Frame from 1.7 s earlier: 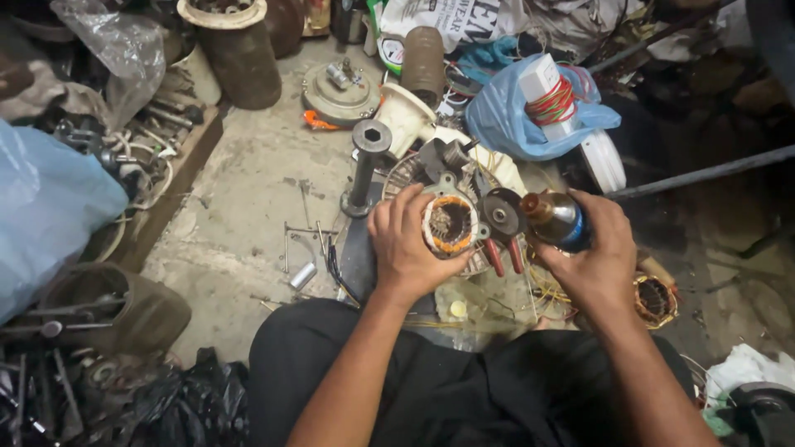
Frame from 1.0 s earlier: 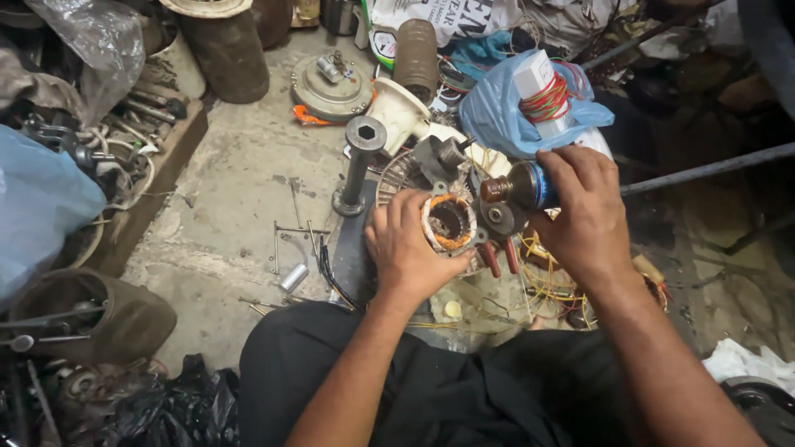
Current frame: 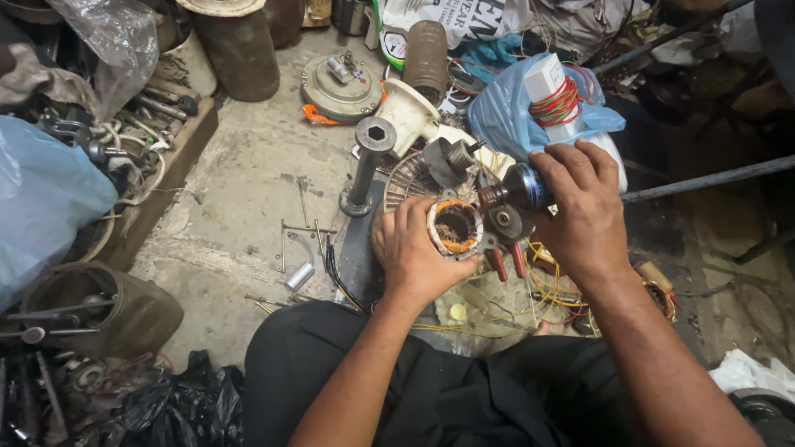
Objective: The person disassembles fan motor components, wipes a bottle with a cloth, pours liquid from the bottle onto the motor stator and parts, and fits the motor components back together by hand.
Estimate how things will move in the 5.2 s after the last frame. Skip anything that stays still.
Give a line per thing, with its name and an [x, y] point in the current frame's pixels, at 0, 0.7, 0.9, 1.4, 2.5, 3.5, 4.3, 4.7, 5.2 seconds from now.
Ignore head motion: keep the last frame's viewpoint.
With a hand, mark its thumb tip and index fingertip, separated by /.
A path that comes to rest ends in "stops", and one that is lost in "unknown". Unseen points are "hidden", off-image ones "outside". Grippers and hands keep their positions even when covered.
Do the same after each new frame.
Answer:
brown bottle with blue label: [529, 186] [529, 187] [528, 186] [526, 186] [527, 189] [531, 192] [530, 195] [529, 198] [533, 207]
right hand: [542, 213]/[534, 157] [545, 208]/[534, 157] [548, 207]/[534, 157] [551, 208]/[532, 157] [543, 204]/[529, 162] [544, 205]/[534, 165] [543, 201]/[537, 167] [543, 207]/[534, 172] [544, 217]/[541, 184]

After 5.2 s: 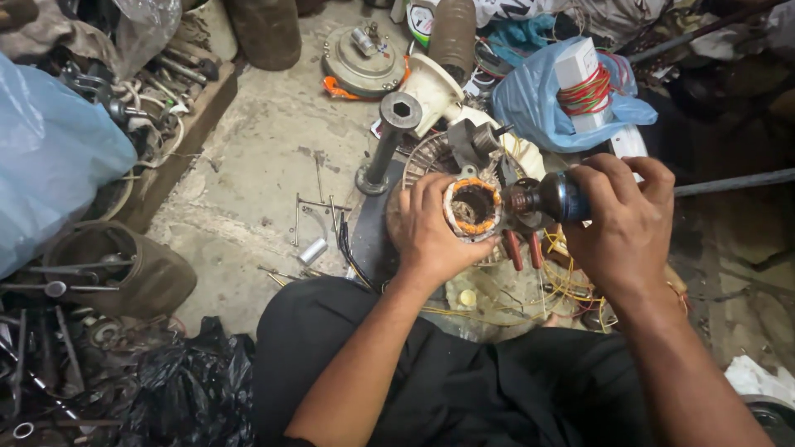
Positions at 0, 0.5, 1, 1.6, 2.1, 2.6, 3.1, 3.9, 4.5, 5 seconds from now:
brown bottle with blue label: [563, 196] [565, 196] [563, 191] [565, 194] [563, 194] [561, 197] [564, 194] [562, 172] stops
right hand: [573, 207]/[575, 172] [578, 212]/[576, 173] [576, 202]/[576, 168] [570, 224]/[574, 166] [576, 221]/[576, 167] [579, 222]/[572, 170] [585, 218]/[578, 167] [580, 193]/[569, 144] stops

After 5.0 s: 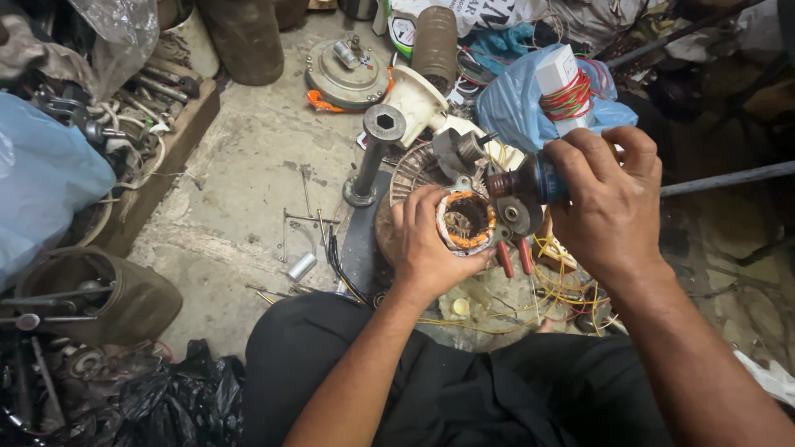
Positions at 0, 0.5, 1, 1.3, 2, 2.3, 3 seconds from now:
brown bottle with blue label: [543, 178] [544, 179] [552, 179] [546, 177] [526, 165] [513, 163] [522, 168]
right hand: [563, 200]/[550, 147] [557, 199]/[542, 149] [568, 190]/[553, 153] [565, 190]/[544, 147] [549, 173]/[524, 139] [520, 179]/[508, 144] [545, 171]/[519, 145]

